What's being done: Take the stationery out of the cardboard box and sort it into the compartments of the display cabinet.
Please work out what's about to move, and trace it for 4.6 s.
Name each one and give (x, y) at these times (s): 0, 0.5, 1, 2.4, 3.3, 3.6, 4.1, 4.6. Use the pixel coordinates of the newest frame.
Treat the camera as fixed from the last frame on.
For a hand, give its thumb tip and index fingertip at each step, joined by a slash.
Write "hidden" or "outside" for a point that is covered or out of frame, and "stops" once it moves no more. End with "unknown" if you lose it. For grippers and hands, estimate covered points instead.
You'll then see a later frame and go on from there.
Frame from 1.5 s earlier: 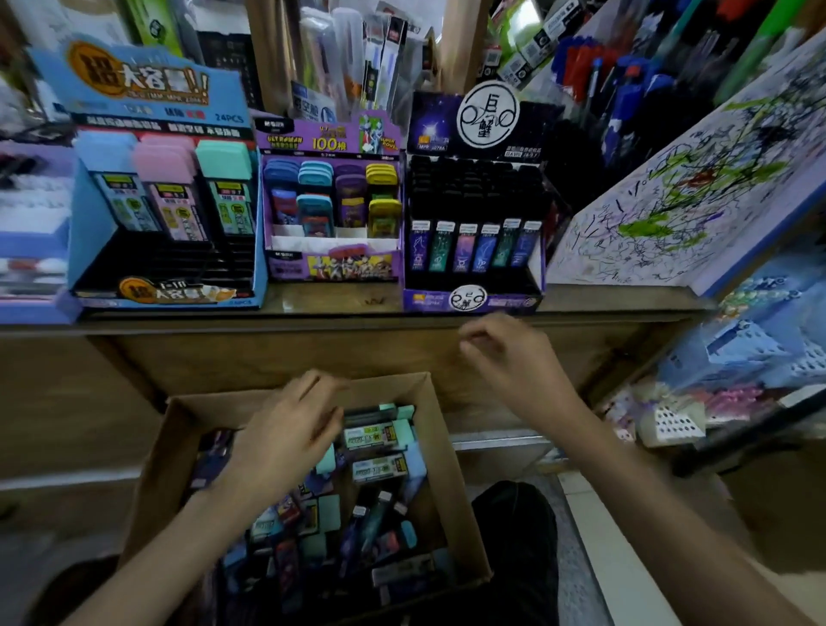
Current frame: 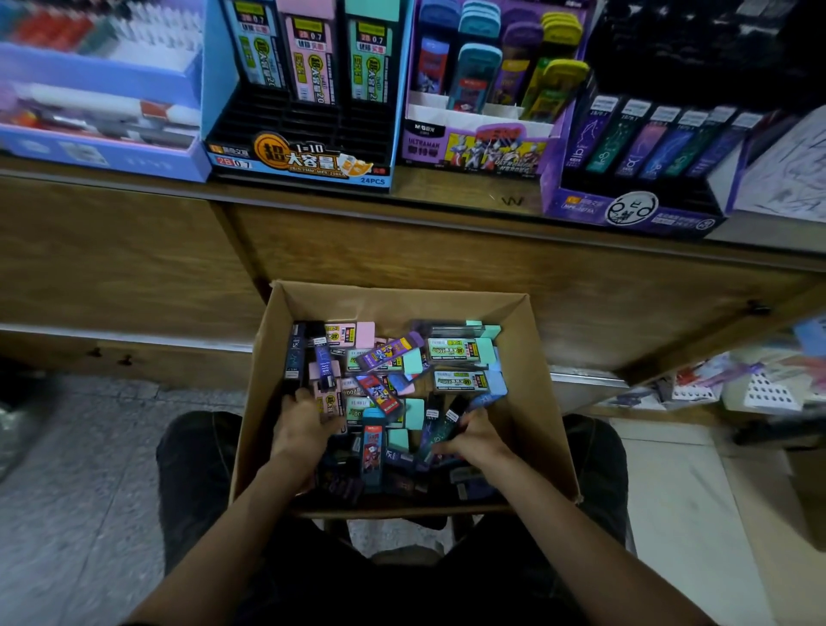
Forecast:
green lead case with black cap: (441, 432) (444, 440) (449, 415) (453, 321) (456, 214) (579, 169) (747, 122) (708, 149)
teal lead case with red label: hidden hidden hidden (427, 336) (419, 232) (480, 195) (532, 172) (567, 195)
wide pink lead case: hidden hidden hidden (419, 305) (417, 190) (450, 155) (504, 148) (541, 159)
left hand: (340, 417)/(314, 403) (356, 410)/(309, 402) (356, 421)/(314, 400) (432, 344)/(434, 327) (450, 230)/(439, 202) (475, 196)/(467, 178) (526, 176)/(524, 165) (562, 191)/(558, 176)
right hand: (432, 452)/(453, 424) (446, 462)/(445, 438) (451, 436)/(451, 416) (452, 346)/(460, 331) (459, 168)/(459, 147) (590, 131)/(597, 131) (752, 99)/(766, 85) (709, 126)/(731, 147)

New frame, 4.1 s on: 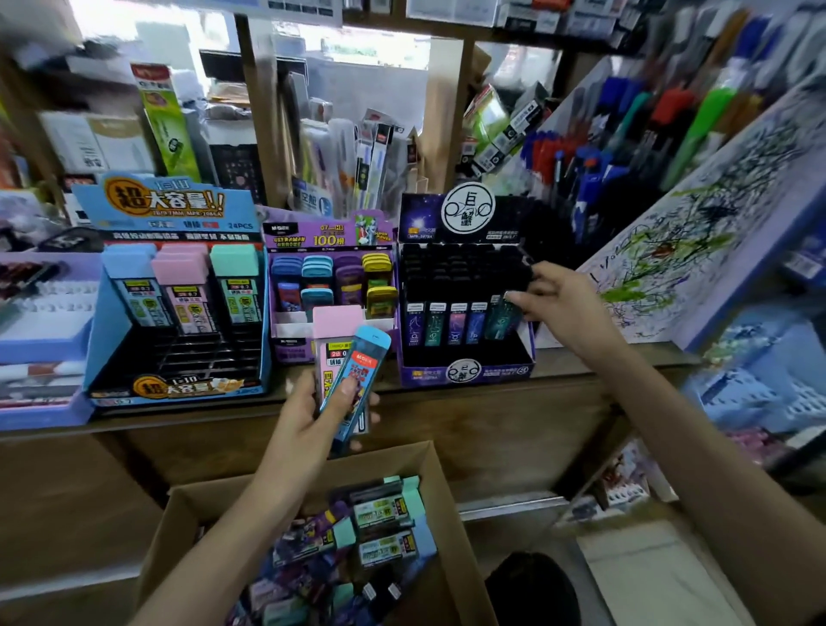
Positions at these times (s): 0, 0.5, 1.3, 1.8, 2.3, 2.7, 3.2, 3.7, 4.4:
teal lead case with red label: (357, 377) (387, 389) (339, 375) (316, 278) (313, 293) (315, 295) stops
wide pink lead case: (336, 361) (364, 365) (312, 364) (184, 387) (193, 389) (182, 373) (181, 256) (181, 306) (184, 306)
left hand: (352, 382)/(358, 367) (381, 388)/(385, 370) (326, 387)/(333, 368) (182, 393)/(203, 377) (189, 396)/(210, 381) (176, 382)/(196, 374) (154, 391)/(146, 354) (159, 402)/(162, 370) (220, 559)/(227, 520)
right hand: (506, 293)/(510, 285) (495, 307)/(516, 317) (352, 345)/(349, 341) (327, 257)/(324, 248) (320, 281)/(324, 255) (198, 289)/(208, 288) (193, 222)/(186, 218) (174, 280)/(178, 261) (282, 437)/(274, 430)

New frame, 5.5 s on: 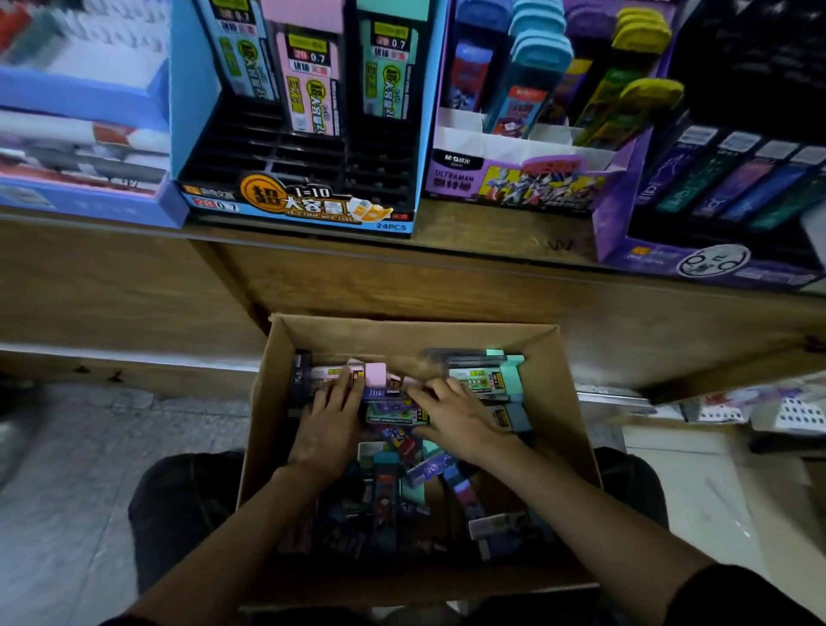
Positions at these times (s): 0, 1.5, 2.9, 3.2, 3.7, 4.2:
purple lead case with yellow label: (391, 413) (478, 391) (603, 37) (586, 59) (583, 67) (583, 67)
wide mint lead case: hidden (495, 377) (414, 236) (426, 236) (430, 209) outside
indigo lead case with black cap: hidden (459, 362) (387, 176) (402, 169) (287, 179) (168, 189)
left hand: (358, 417)/(358, 369) (480, 396)/(466, 381) (412, 240)/(409, 224) (426, 237)/(420, 220) (421, 222)/(411, 206) (116, 161)/(195, 203)
right hand: (410, 425)/(406, 379) (497, 351)/(516, 324) (610, 2)/outside (590, 25)/outside (462, 118)/(459, 116) outside

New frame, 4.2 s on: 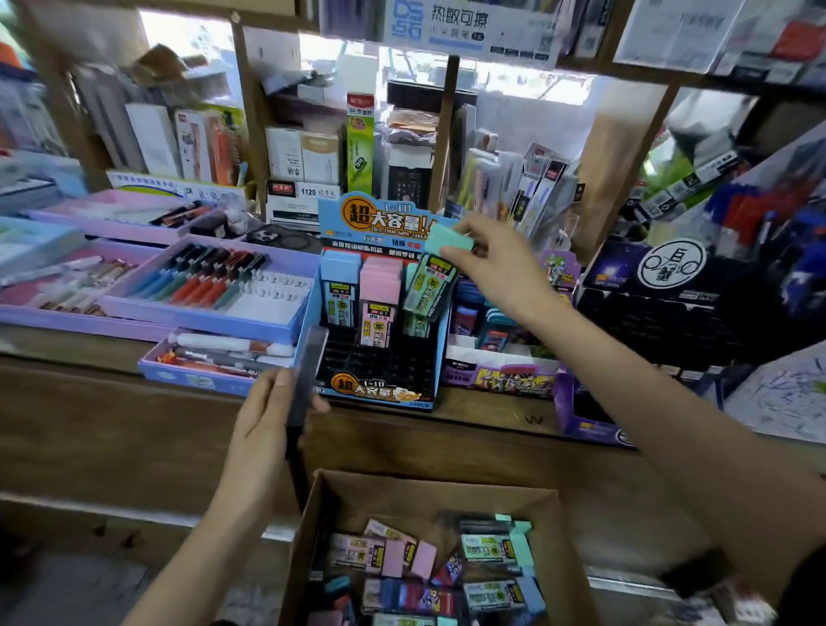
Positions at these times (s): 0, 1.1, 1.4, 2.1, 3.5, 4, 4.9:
wide mint lead case: (435, 274) (417, 313) stops
indigo lead case with black cap: (306, 385) (373, 385) (396, 393) (701, 380) (706, 394) stops
wide mint lead case: (496, 525) (496, 525) (496, 525) (496, 525) (496, 525) (496, 525) (505, 550)
left hand: (289, 372)/(315, 391) (354, 397)/(346, 375) (403, 379)/(393, 372) (577, 428)/(576, 388) (574, 505)/(578, 486) (495, 566)/(487, 522) (509, 593)/(483, 529)
right hand: (441, 247)/(446, 241) (389, 374)/(381, 372) (407, 419)/(403, 418) (741, 355)/(752, 354) (731, 421)/(728, 400) (567, 579)/(567, 572) (572, 579)/(566, 561)

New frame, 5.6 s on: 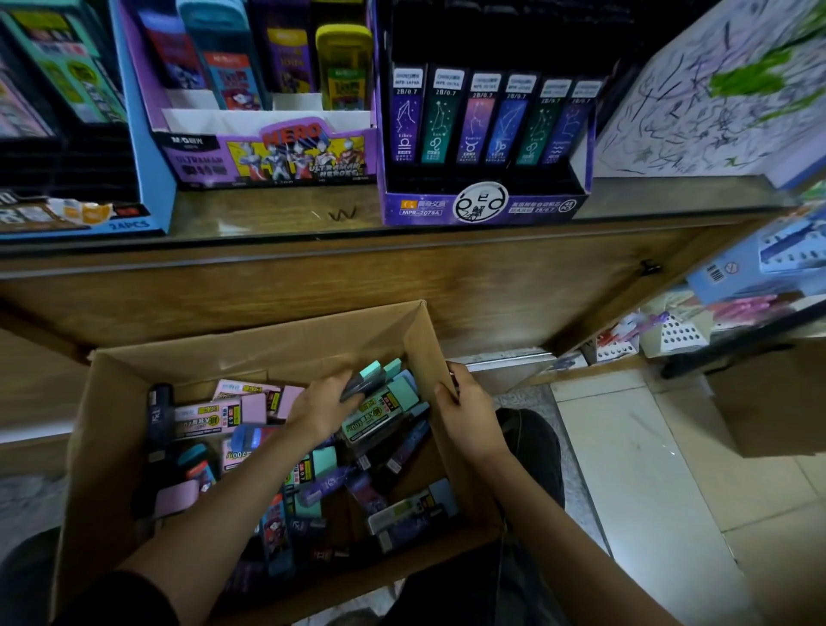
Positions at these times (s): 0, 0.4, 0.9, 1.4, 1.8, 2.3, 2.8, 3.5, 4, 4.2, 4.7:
wide mint lead case: (369, 382) (370, 353) (312, 292) (171, 296) (11, 264) outside (52, 47) outside stops
wide mint lead case: (355, 379) (330, 356) (312, 298) (227, 259) (67, 220) outside outside (73, 19) (101, 75) (100, 84) (92, 80)
left hand: (362, 390)/(354, 382) (360, 365)/(355, 342) (317, 332)/(329, 300) (124, 276)/(162, 222) outside/(4, 200) outside outside (41, 212)/outside (59, 229)/(24, 161) (54, 229)/(19, 160) (6, 229)/outside
right hand: (438, 380)/(435, 362) (413, 344)/(416, 329) (316, 281)/(330, 261) (198, 231)/(167, 186) outside outside outside outside outside outside outside

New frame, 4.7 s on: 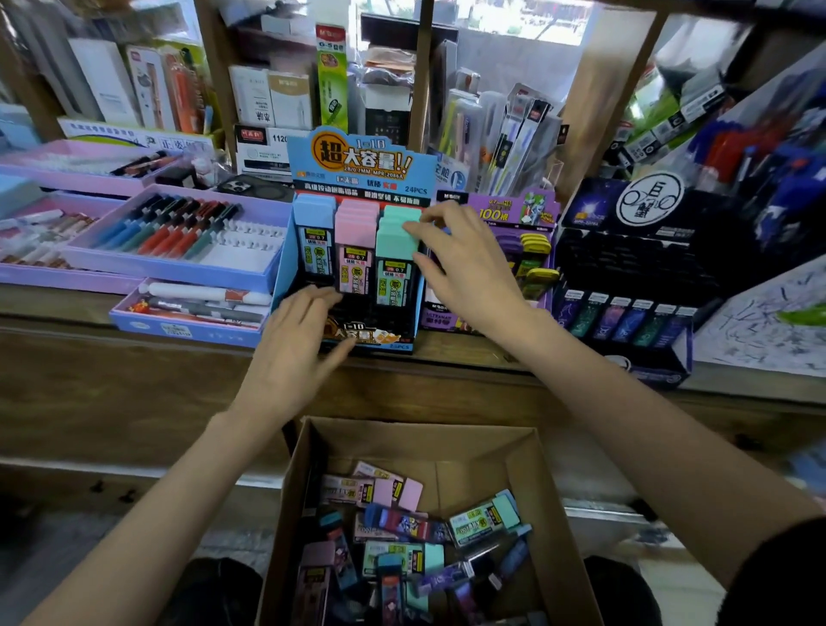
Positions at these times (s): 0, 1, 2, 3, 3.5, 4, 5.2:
teal lead case with red label: (390, 590) (390, 590) (446, 565) (411, 536) (419, 472) (403, 416) (427, 354)
pink-purple lead case with black cap: hidden hidden hidden (416, 497) (403, 411) (402, 348) (425, 291)
purple-blue lead case with black cap: (449, 576) (449, 576) (482, 571) (488, 522) (459, 486) (448, 445) (603, 294)
left hand: (350, 340)/(337, 298) (411, 593)/(383, 543) (450, 582)/(443, 555) (416, 536)/(416, 527) (438, 462)/(421, 444) (427, 409)/(415, 372) (426, 332)/(435, 322)
right hand: (417, 250)/(410, 220) (447, 563)/(467, 549) (474, 554)/(508, 544) (487, 532)/(489, 517) (438, 481)/(446, 482) (422, 391)/(421, 399) (620, 261)/(626, 251)

